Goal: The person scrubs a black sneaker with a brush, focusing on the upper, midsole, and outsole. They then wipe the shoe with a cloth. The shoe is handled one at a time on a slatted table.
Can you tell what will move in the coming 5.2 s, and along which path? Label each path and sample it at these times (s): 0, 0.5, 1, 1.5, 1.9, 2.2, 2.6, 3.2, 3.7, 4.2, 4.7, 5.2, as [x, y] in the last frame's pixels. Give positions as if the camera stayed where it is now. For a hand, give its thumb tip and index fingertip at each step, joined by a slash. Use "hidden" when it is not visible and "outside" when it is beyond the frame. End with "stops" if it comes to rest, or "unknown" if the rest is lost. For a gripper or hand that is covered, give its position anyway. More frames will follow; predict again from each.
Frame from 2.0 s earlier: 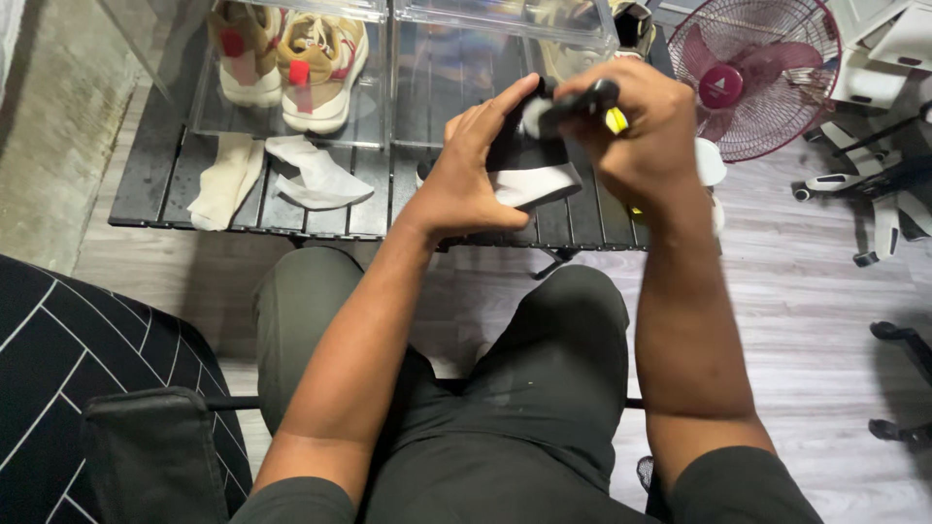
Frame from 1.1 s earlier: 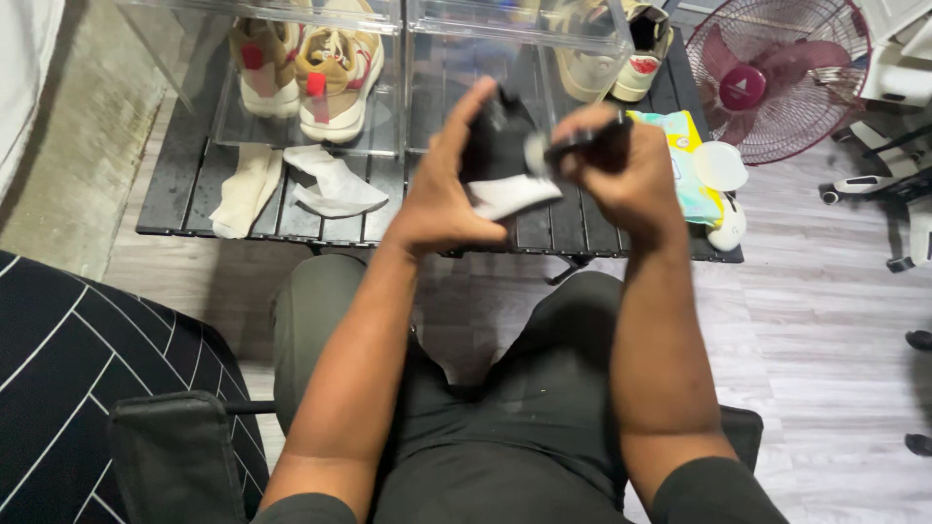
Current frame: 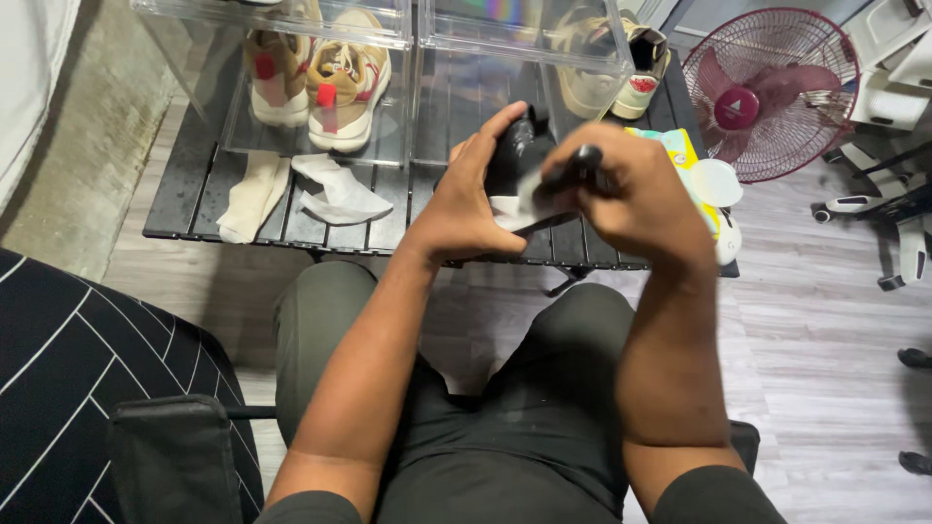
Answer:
black sneaker with white midsole: [513, 175] [533, 185] [526, 176] [534, 177] [523, 176] [510, 182] [491, 174] [463, 179] [447, 171] [437, 171] [438, 169] [457, 170]
black-handled brush: [562, 175] [569, 138] [572, 198] [601, 182] [576, 197] [595, 187] [577, 178] [506, 154] [504, 142] [508, 169] [520, 158] [518, 137]
left hand: [521, 238]/[520, 109] [550, 240]/[537, 108] [544, 231]/[529, 103] [546, 234]/[538, 111] [532, 238]/[520, 108] [517, 251]/[504, 120] [492, 239]/[476, 107] [457, 237]/[454, 112] [435, 228]/[440, 104] [419, 228]/[417, 102] [427, 227]/[411, 101] [459, 224]/[447, 106]
right hand: [578, 193]/[555, 171] [574, 146]/[564, 121] [582, 209]/[573, 192] [602, 199]/[595, 169] [577, 203]/[579, 178] [579, 200]/[578, 178] [554, 185]/[560, 171] [500, 159]/[503, 149] [492, 157]/[501, 142] [488, 189]/[491, 171] [492, 166]/[505, 153] [498, 150]/[514, 133]

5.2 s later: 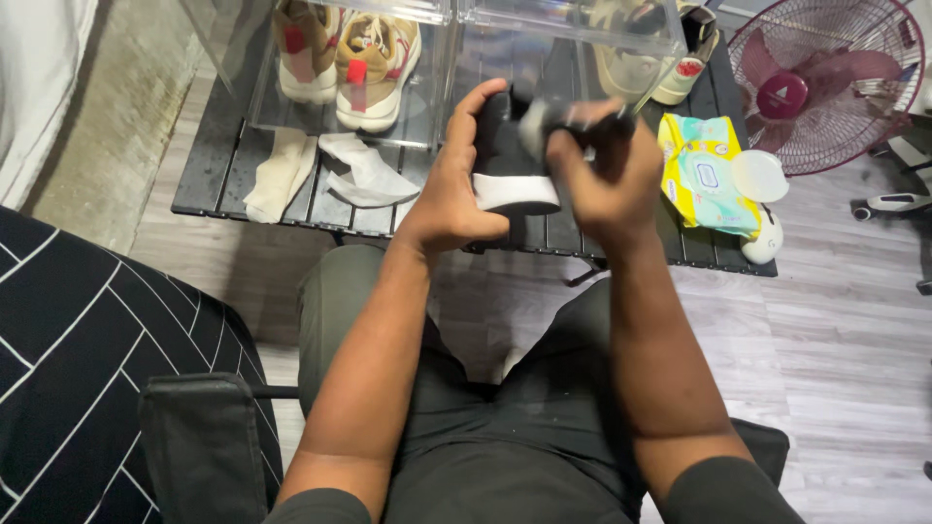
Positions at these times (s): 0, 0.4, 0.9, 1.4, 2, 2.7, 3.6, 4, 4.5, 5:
black sneaker with white midsole: [507, 157] [540, 161] [557, 178] [557, 161] [524, 164] [493, 162] [524, 198] [542, 199] [543, 195] [558, 188]
black-handled brush: [577, 125] [578, 189] [588, 129] [581, 203] [605, 176] [571, 173] [558, 183] [581, 174] [587, 167] [504, 183]
left hand: [505, 215]/[501, 89] [537, 233]/[541, 106] [558, 233]/[565, 110] [553, 232]/[558, 107] [516, 219]/[515, 95] [479, 218]/[468, 97] [480, 202]/[443, 199] [513, 239]/[492, 160] [522, 235]/[501, 160] [527, 232]/[473, 140]
right hand: [554, 139]/[573, 121] [577, 214]/[571, 180] [584, 144]/[588, 118] [589, 221]/[580, 193] [579, 181]/[579, 170] [551, 198]/[557, 176] [546, 188]/[556, 176] [567, 177]/[585, 165] [570, 163]/[582, 160] [496, 194]/[509, 180]

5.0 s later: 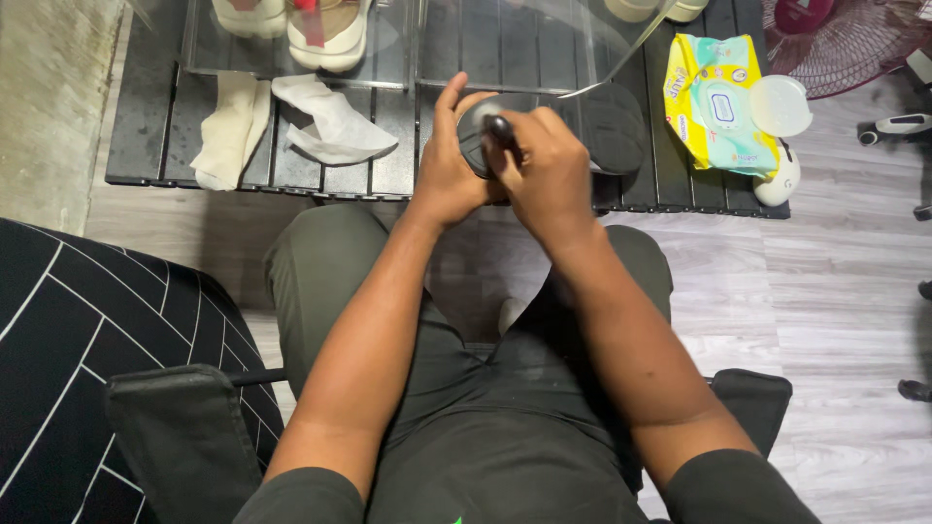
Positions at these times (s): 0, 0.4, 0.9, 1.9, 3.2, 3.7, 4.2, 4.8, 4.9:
black sneaker with white midsole: [561, 131] [560, 126] [534, 140] [548, 140] [550, 148] [542, 145] [557, 134] stops
black-handled brush: [498, 128] [479, 121] [556, 91] [579, 115] [559, 112] [569, 114] [494, 176] [500, 143] [493, 157]
left hand: [525, 185]/[458, 75] [523, 184]/[456, 74] [527, 194]/[481, 79] [521, 193]/[510, 120] [527, 195]/[503, 111] [528, 200]/[495, 92] [524, 176]/[484, 77] [522, 185]/[482, 84] [518, 189]/[484, 86]
right hand: [490, 142]/[503, 124] [474, 136]/[494, 137] [540, 101]/[550, 85] [562, 119]/[581, 110] [537, 114]/[563, 109] [549, 118]/[564, 104] [509, 191]/[483, 166] [519, 154]/[507, 128] [511, 169]/[489, 143]

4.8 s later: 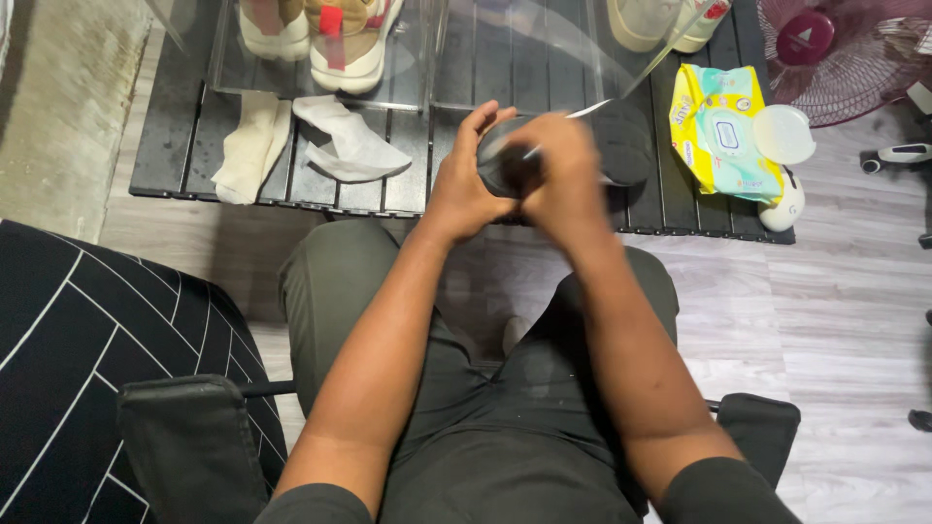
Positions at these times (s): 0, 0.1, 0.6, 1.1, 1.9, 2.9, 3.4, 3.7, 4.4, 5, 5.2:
black sneaker with white midsole: [568, 146] [570, 145] [544, 154] [563, 142] [563, 150] [546, 156] [525, 166] [530, 165] [528, 169] [534, 162] [527, 168]
black-handled brush: [510, 157] [503, 171] [563, 109] [516, 178] [539, 188] [559, 121] [546, 152] [591, 129] [558, 140] [545, 165] [544, 129]
left hand: [530, 198]/[494, 100] [527, 202]/[495, 102] [537, 207]/[495, 99] [530, 205]/[492, 97] [527, 210]/[516, 121] [532, 213]/[497, 106] [499, 212]/[497, 151] [506, 217]/[495, 122] [505, 210]/[496, 134] [507, 202]/[502, 137] [508, 206]/[503, 138]
right hand: [528, 168]/[517, 143] [520, 182]/[500, 157] [544, 118]/[557, 98] [509, 188]/[517, 170] [538, 196]/[540, 179] [539, 120]/[558, 119] [535, 152]/[556, 146] [567, 126]/[585, 130] [539, 148]/[560, 154] [531, 164]/[558, 167] [528, 138]/[554, 142]

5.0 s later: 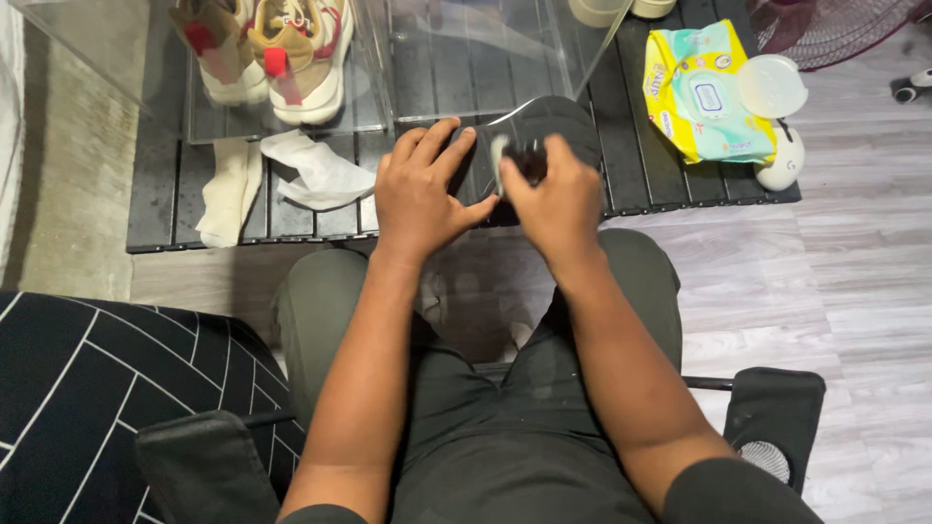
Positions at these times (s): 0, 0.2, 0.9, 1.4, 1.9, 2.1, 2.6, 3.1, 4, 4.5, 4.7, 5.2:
black sneaker with white midsole: [507, 153] [501, 160] [502, 151] [489, 160] [500, 157] [494, 163] [505, 157] [487, 163] [482, 166] [479, 169] stops
black-handled brush: [518, 154] [511, 118] [487, 174] [508, 124] [553, 122] [517, 141] [582, 99] [589, 125] [552, 119] [560, 135] [501, 170] [553, 153]
left hand: [488, 197]/[469, 134] [489, 202]/[470, 134] [482, 189]/[449, 108] [488, 207]/[445, 107] [494, 208]/[478, 142] [492, 205]/[473, 140] [494, 207]/[476, 145] [468, 209]/[452, 145] [490, 200]/[473, 138] [491, 197]/[459, 116] [488, 201]/[458, 114] [490, 197]/[453, 106]
right hand: [503, 155]/[532, 154] [495, 130]/[524, 129] [474, 182]/[504, 180] [492, 138]/[516, 131] [531, 124]/[552, 127] [507, 151]/[531, 152] [556, 98]/[574, 101] [572, 126]/[591, 122] [532, 123]/[546, 115] [547, 143]/[553, 123] [517, 173]/[513, 154] [549, 164]/[547, 145]

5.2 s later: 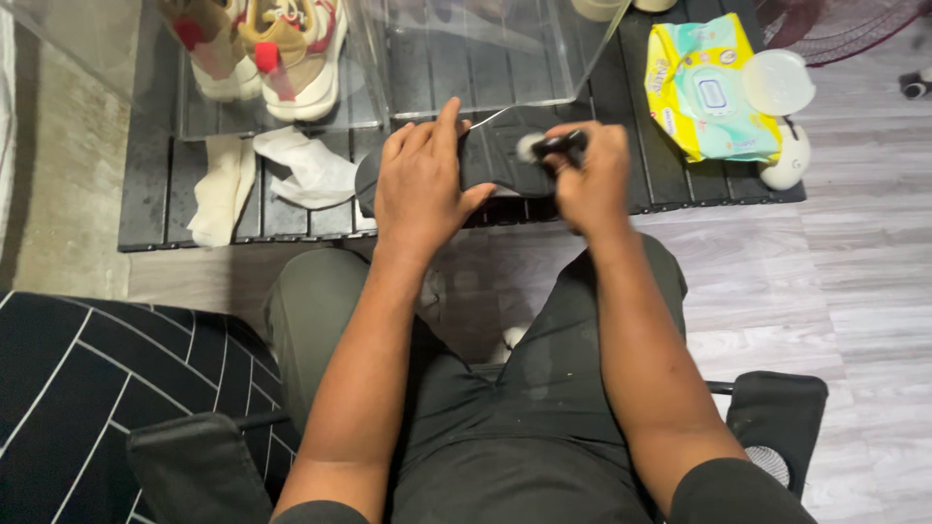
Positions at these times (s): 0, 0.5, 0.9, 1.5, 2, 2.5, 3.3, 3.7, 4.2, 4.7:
black-handled brush: [552, 146] [535, 185] [494, 178] [586, 136] [561, 142] [583, 120] [514, 131] [542, 113] [574, 135] [535, 127]
left hand: [488, 191]/[450, 98] [486, 192]/[447, 96] [465, 150]/[440, 85] [488, 171]/[486, 131] [496, 179]/[494, 133] [495, 182]/[478, 132] [509, 172]/[484, 121] [508, 168]/[485, 116] [501, 164]/[502, 127] [501, 167]/[487, 114]
right hand: [549, 157]/[546, 137] [546, 190]/[546, 173] [497, 186]/[507, 174] [568, 141]/[583, 129] [556, 149]/[575, 138] [560, 124]/[575, 123] [517, 133]/[525, 116] [540, 123]/[546, 107] [564, 139]/[574, 125] [530, 139]/[543, 123]

